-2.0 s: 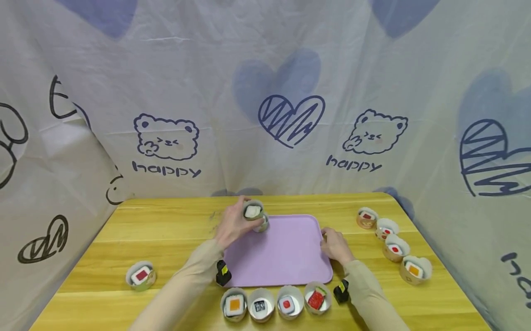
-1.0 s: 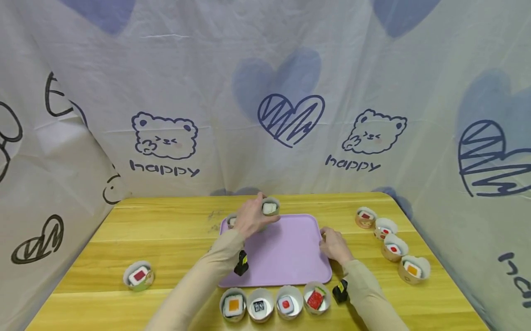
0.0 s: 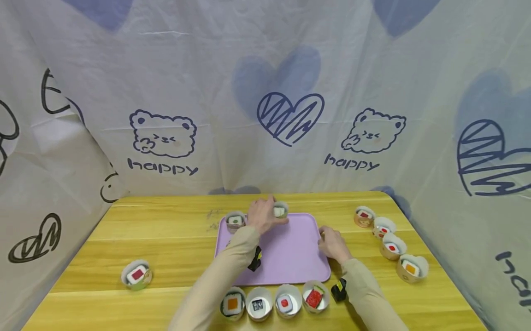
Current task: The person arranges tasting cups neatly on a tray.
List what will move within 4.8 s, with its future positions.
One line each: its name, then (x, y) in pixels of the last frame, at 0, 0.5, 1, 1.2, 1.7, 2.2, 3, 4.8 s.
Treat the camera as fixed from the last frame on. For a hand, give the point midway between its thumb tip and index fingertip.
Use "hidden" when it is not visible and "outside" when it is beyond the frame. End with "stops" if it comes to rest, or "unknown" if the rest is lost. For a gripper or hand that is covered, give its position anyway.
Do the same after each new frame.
left hand: (279, 210) (279, 212) (277, 212) (277, 213) (278, 214) (278, 213) (278, 209) (202, 223)

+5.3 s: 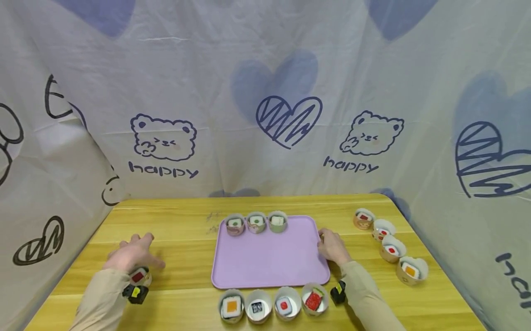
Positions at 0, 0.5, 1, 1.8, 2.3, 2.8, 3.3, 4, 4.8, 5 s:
green tasting cup with crimson square sample: (139, 278) (139, 278) (139, 278) (138, 277) (145, 263) (155, 250) (165, 242) (185, 231) (208, 225) (214, 224)
left hand: (164, 247) (159, 258) (159, 267) (153, 271) (156, 260) (162, 247) (172, 238) (192, 228) (214, 222) (219, 221)

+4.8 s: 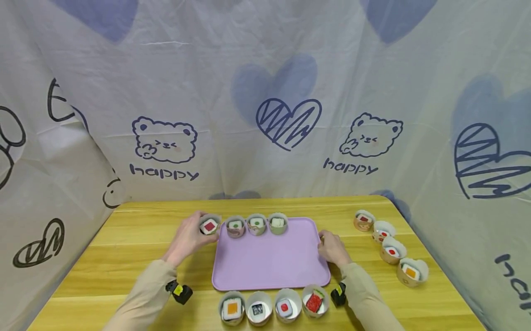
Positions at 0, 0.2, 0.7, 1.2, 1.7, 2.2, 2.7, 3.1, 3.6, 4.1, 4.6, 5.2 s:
green tasting cup with crimson square sample: (209, 226) (215, 225) (232, 223) (248, 222) (264, 220) (278, 217) (286, 216) (290, 215) (298, 217) (303, 221) stops
left hand: (214, 224) (219, 222) (237, 221) (252, 220) (266, 218) (281, 215) (288, 213) (291, 212) (298, 213) (302, 216) stops

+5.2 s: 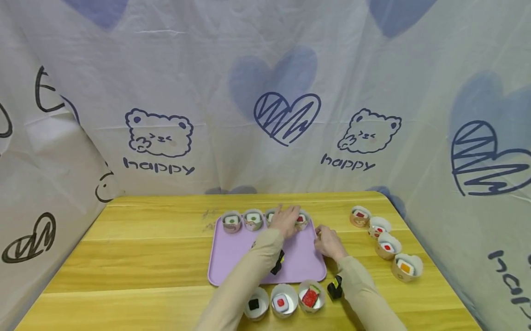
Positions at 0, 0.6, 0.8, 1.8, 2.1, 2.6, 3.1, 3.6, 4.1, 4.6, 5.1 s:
left hand: (296, 215) (295, 212) (292, 212) (235, 218) (215, 233) (215, 245) (214, 245) unknown
right hand: (313, 232) (313, 233) (313, 233) (313, 233) (312, 232) (312, 232) (312, 232) (322, 219) (344, 204) (350, 206) (351, 210)

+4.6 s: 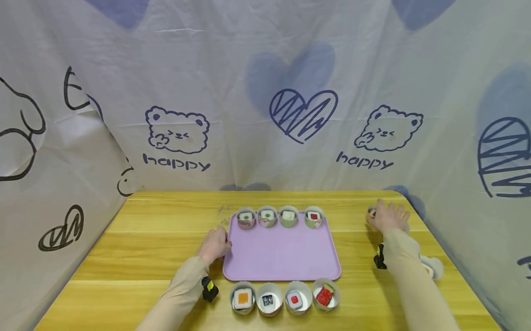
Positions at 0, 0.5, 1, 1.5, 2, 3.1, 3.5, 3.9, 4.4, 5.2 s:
tan tasting cup with dark red sample: (375, 217) (376, 216) (374, 215) (372, 216) (371, 207) (368, 193) (354, 191) (340, 191) (321, 193) (288, 205)
right hand: (366, 206) (367, 210) (364, 208) (364, 215) (363, 207) (357, 194) (344, 192) (331, 192) (313, 193) (282, 205)

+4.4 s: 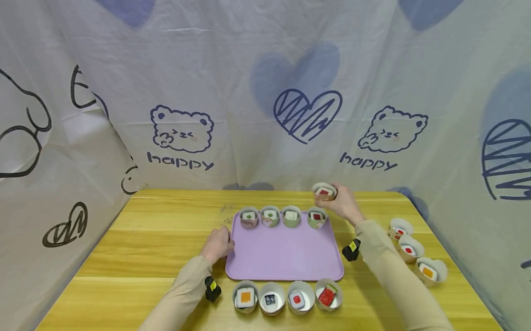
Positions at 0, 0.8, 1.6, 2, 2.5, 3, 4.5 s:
tan tasting cup with dark red sample: (324, 193) (291, 205) (263, 215) (257, 218) (248, 224) (247, 229) (246, 236)
right hand: (316, 194) (285, 205) (258, 215) (253, 219) (246, 223) (246, 229) (245, 234)

